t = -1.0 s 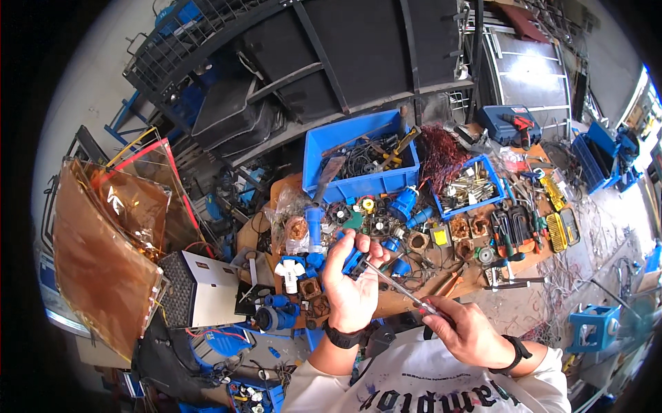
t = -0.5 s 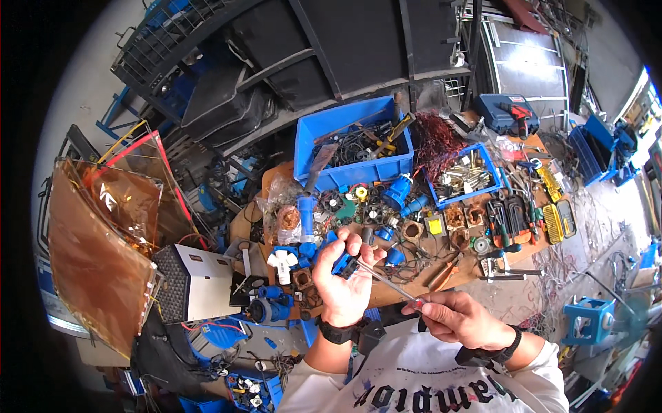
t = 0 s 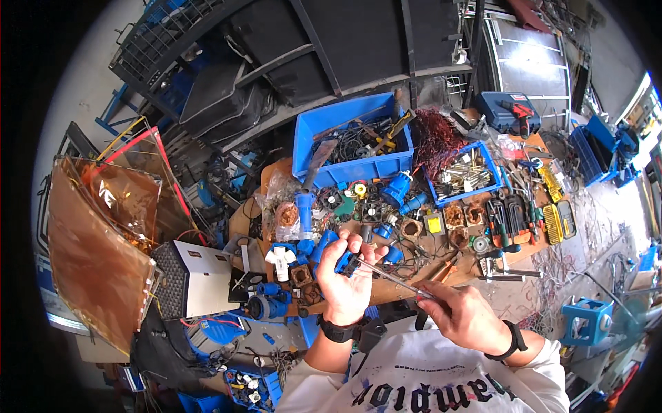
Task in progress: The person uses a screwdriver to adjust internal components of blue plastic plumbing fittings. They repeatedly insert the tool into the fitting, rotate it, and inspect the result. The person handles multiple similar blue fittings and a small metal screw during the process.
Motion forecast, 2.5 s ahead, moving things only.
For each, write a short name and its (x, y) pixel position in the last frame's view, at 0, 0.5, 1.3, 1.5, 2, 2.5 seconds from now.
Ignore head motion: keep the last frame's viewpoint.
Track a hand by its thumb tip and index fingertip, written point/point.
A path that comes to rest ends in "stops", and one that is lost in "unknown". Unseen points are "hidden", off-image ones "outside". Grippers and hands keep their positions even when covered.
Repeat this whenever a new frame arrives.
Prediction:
blue plastic plumbing fitting: (346, 260) (343, 264) (340, 269) (337, 275) (340, 280) (330, 285)
long screwdriver with red handle: (416, 290) (408, 291) (421, 297) (420, 302) (427, 301) (420, 306)
left hand: (339, 240)/(346, 237) (337, 246)/(344, 239) (352, 261)/(352, 254) (350, 268)/(351, 257) (353, 273)/(351, 263) (345, 282)/(344, 267)
right hand: (423, 306)/(424, 291) (423, 299)/(409, 306) (429, 313)/(420, 305) (435, 308)/(416, 315) (431, 313)/(429, 294) (433, 307)/(417, 321)

